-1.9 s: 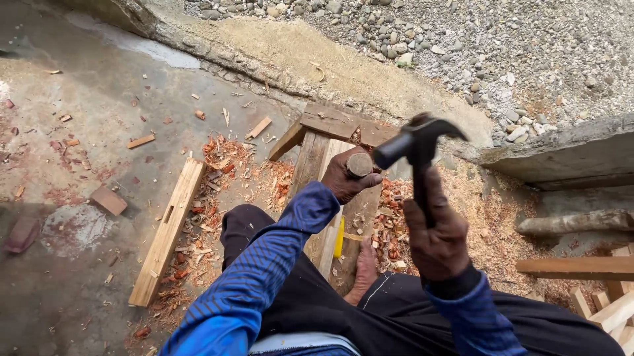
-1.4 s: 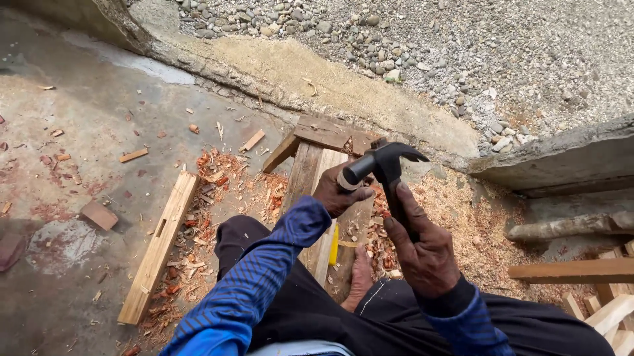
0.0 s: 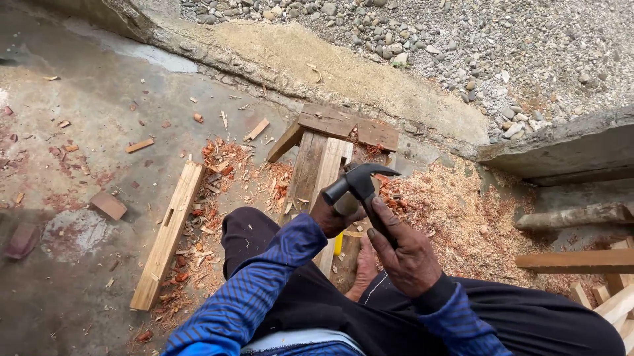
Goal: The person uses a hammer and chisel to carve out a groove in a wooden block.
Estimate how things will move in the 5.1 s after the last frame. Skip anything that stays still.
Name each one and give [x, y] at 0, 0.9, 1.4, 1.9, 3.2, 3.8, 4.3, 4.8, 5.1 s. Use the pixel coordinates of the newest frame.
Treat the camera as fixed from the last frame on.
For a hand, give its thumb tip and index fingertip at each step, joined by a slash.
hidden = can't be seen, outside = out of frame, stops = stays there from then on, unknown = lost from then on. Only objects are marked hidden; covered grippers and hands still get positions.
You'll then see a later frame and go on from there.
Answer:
claw hammer with dark wooden handle: [371, 203] [378, 208] [364, 218] [366, 221] [369, 221] [618, 94] [606, 77] [571, 89] [546, 97]
wide chisel with wooden handle: [343, 207] [342, 176] [337, 208] [339, 206] [341, 212] [378, 196] [361, 162] stops
left hand: [368, 209]/[363, 187] [363, 184]/[350, 182] [364, 213]/[359, 194] [363, 221]/[365, 196] [363, 226]/[362, 204] [405, 225]/[416, 221] [394, 193]/[412, 184] [347, 249]/[354, 240] [347, 273]/[360, 239]
right hand: [372, 235]/[374, 199] [377, 242]/[382, 206] [377, 246]/[381, 211] [370, 249]/[370, 214] [376, 251]/[379, 215] [598, 101]/[570, 88] [596, 84]/[568, 80] [564, 85]/[540, 85] [537, 91]/[516, 96]

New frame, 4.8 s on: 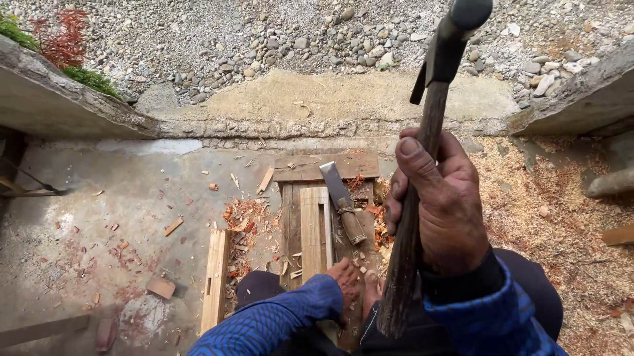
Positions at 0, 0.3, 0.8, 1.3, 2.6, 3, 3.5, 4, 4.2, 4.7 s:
claw hammer with dark wooden handle: [428, 138] [405, 154] [401, 216] [384, 308] [368, 337] [363, 336] outside [353, 348] [346, 350] [355, 325]
narrow chisel with yellow handle: [340, 288] [342, 286] [338, 287] [318, 295] [320, 294] [316, 288] [317, 289] [308, 296] [307, 294] [306, 287]
left hand: [353, 299]/[360, 285] [349, 333]/[360, 288] [355, 315]/[362, 308] [335, 323]/[344, 315] [337, 324]/[334, 316] [334, 319]/[333, 310] [340, 324]/[329, 313] [319, 324]/[321, 315] stops
right hand: [407, 144]/[402, 137] [382, 158]/[384, 154] [357, 238]/[374, 229] [374, 324]/[371, 314] outside/[354, 340] outside/[350, 335] outside/[333, 350] outside/[335, 350] outside/[326, 349] outside/[345, 331]

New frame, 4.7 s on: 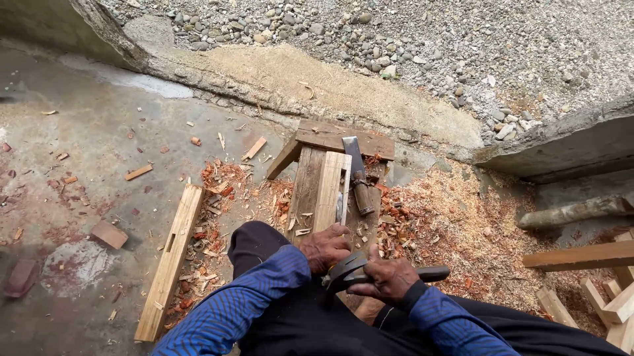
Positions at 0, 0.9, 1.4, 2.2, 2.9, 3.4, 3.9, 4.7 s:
claw hammer with dark wooden handle: [376, 274] [382, 277] [384, 278] [382, 263] [378, 267] [382, 266] [388, 262] [386, 282]
narrow chisel with yellow handle: [338, 233] [343, 230] [343, 225] [344, 218] stops
left hand: [345, 267]/[344, 258] [350, 255]/[350, 249] [357, 260]/[350, 248] [351, 252]/[350, 245] [355, 245]/[354, 236] [346, 236]/[352, 233] [353, 244]/[353, 237] [358, 243]/[352, 232]
right hand: [356, 301]/[364, 279] [358, 294]/[372, 276] [362, 301]/[362, 272] [358, 286]/[370, 269] [358, 284]/[369, 265] [358, 275]/[380, 261] [364, 288]/[378, 265] [364, 288]/[377, 270]

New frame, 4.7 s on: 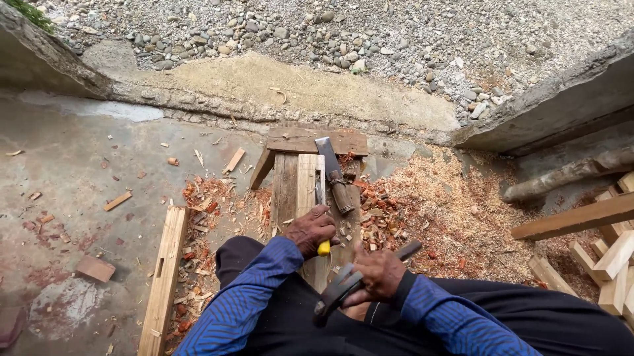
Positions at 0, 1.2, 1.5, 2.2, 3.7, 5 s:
claw hammer with dark wooden handle: [365, 278] [357, 283] [364, 284] [372, 282] [371, 265] [367, 262]
narrow chisel with yellow handle: [321, 216] [337, 138] [326, 228] [331, 227] [328, 226] [325, 224]
left hand: [336, 243]/[329, 233] [353, 159]/[356, 157] [331, 254]/[333, 250] [338, 247]/[339, 242] [336, 244]/[335, 242] [334, 247]/[333, 243]
right hand: [343, 288]/[355, 267] [340, 297]/[353, 283] [348, 301]/[350, 282] [358, 307]/[365, 278] [351, 287]/[363, 271] [350, 287]/[356, 267]

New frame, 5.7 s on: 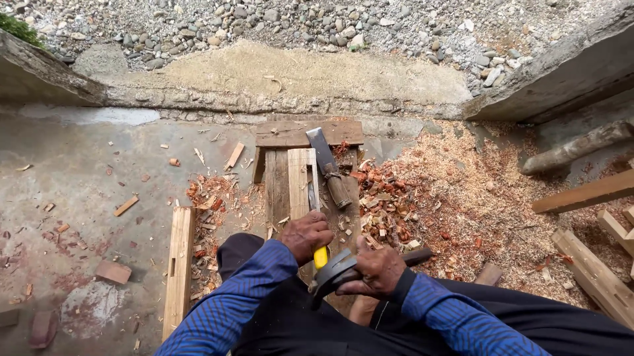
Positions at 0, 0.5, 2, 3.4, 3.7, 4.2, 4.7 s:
claw hammer with dark wooden handle: [363, 273] [364, 266] [359, 256] [364, 276] [355, 285] [394, 289] [601, 276]
narrow chisel with yellow handle: [317, 224] [319, 226] [314, 211] [315, 182] [310, 196] [230, 119] [270, 164]
left hand: [326, 244]/[326, 243] [325, 238]/[323, 237] [325, 227]/[321, 226] [310, 196]/[319, 195] [322, 214]/[321, 214] [270, 126]/[268, 127] [300, 161]/[300, 156]
right hand: [345, 294]/[352, 269] [345, 288]/[356, 269] [337, 269]/[356, 255] [356, 285]/[355, 282] [346, 300]/[341, 289] [425, 284]/[389, 275] outside/[602, 267]

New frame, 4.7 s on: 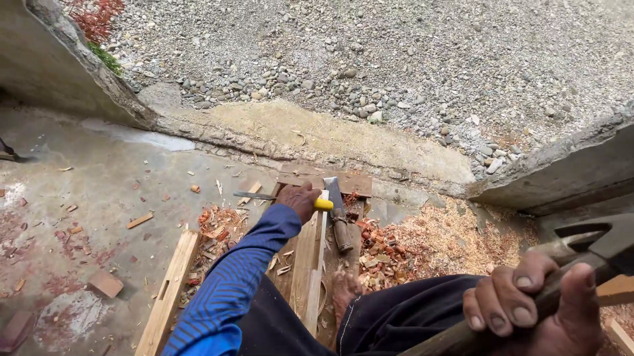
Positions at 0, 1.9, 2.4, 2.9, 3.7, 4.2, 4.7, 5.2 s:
claw hammer with dark wooden handle: [540, 302] hidden hidden [455, 225] [390, 214] [438, 202] [478, 163] [455, 162]
narrow chisel with yellow handle: [287, 200] [360, 217] [355, 218] [331, 199] [325, 197] [322, 218] [326, 165] [320, 179]
left hand: [313, 202]/[314, 197] [389, 232]/[385, 225] [387, 233]/[376, 225] [367, 202]/[352, 203] [351, 195]/[339, 197] [349, 228]/[330, 228] [343, 149]/[333, 164] [342, 167]/[335, 168]

